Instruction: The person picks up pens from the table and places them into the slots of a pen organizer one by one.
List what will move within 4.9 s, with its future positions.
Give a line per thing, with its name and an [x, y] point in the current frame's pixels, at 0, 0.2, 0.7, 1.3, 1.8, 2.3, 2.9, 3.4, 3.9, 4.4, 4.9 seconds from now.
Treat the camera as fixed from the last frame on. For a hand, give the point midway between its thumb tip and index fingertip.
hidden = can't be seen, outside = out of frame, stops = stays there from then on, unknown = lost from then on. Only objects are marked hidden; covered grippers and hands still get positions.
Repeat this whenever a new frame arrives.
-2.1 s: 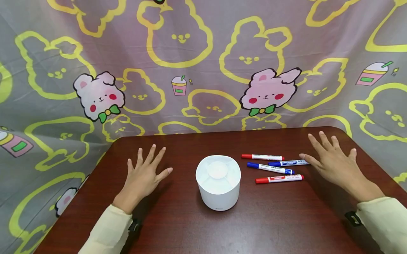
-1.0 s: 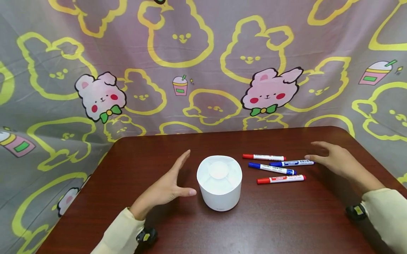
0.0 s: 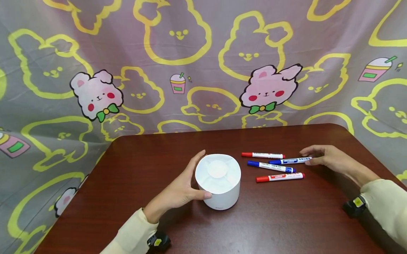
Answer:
blue-capped whiteboard marker: [290, 161] [290, 161] [290, 161] [293, 158] [294, 155] [295, 150] [287, 142] [277, 139] [263, 141] [249, 146] [243, 153]
right hand: [302, 158] [301, 160] [302, 163] [302, 159] [303, 153] [303, 147] [295, 137] [285, 132] [270, 131] [254, 137] [246, 141]

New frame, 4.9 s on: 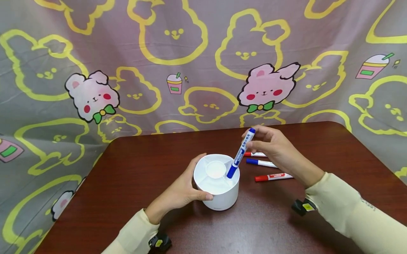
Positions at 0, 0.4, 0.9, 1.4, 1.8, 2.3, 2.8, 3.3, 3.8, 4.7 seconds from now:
blue-capped whiteboard marker: [241, 153] [237, 158] [234, 164] [233, 168] [232, 167] [227, 162] stops
right hand: [244, 141] [237, 146] [233, 153] [232, 159] [232, 160] [243, 154] [270, 149] [285, 154] [294, 165] [296, 174]

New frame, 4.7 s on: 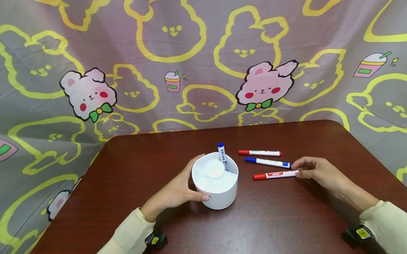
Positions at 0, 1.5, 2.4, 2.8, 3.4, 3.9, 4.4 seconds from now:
red-capped marker with red label: [277, 174] [278, 170] [278, 161] [279, 158] [278, 149] [266, 148] [248, 153]
right hand: [294, 172] [290, 168] [288, 158] [288, 154] [291, 141] [277, 138] [255, 140]

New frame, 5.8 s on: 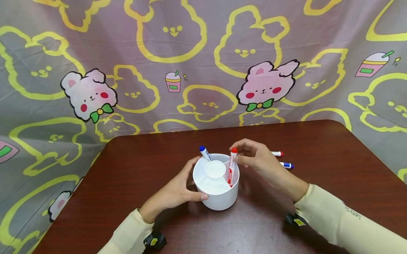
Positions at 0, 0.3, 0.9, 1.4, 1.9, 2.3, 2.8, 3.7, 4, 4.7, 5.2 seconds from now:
red-capped marker with red label: [232, 167] [231, 167] [202, 156] stops
blue-capped white marker: [286, 165] [286, 165] [286, 165] [286, 165] [286, 165] [286, 165] [286, 165] [268, 162] [268, 162] [268, 163] [270, 157]
right hand: [231, 155] [231, 156] [236, 155] [261, 149] [275, 152] [282, 155] [286, 157] [279, 163] [279, 164] [280, 167] [279, 156]

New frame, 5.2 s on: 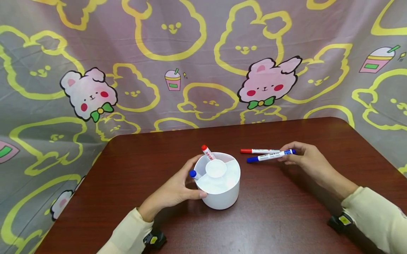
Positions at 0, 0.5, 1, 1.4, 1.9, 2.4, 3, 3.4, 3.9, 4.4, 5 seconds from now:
blue-capped white marker: [271, 156] [272, 151] [268, 143] [266, 138] [256, 143] [246, 151] [235, 154] [229, 157] [231, 156] [224, 153] [224, 153]
right hand: [281, 155] [280, 147] [278, 136] [279, 129] [267, 132] [250, 136] [233, 142] [227, 148] [226, 151] [244, 143] [266, 142]

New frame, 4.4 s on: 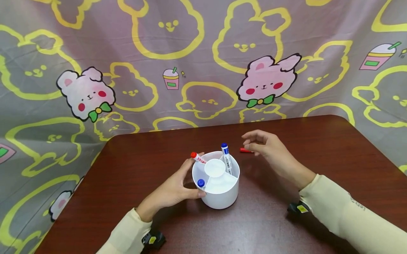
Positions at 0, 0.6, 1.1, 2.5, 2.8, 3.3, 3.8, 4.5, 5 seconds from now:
red-capped white marker: [247, 150] [247, 150] [247, 150] [261, 149] [260, 150] [260, 149] [260, 145] [261, 140] [261, 136]
right hand: [244, 142] [266, 141] [273, 143] [275, 150] [275, 152] [274, 154] [274, 147] [275, 137] [277, 131]

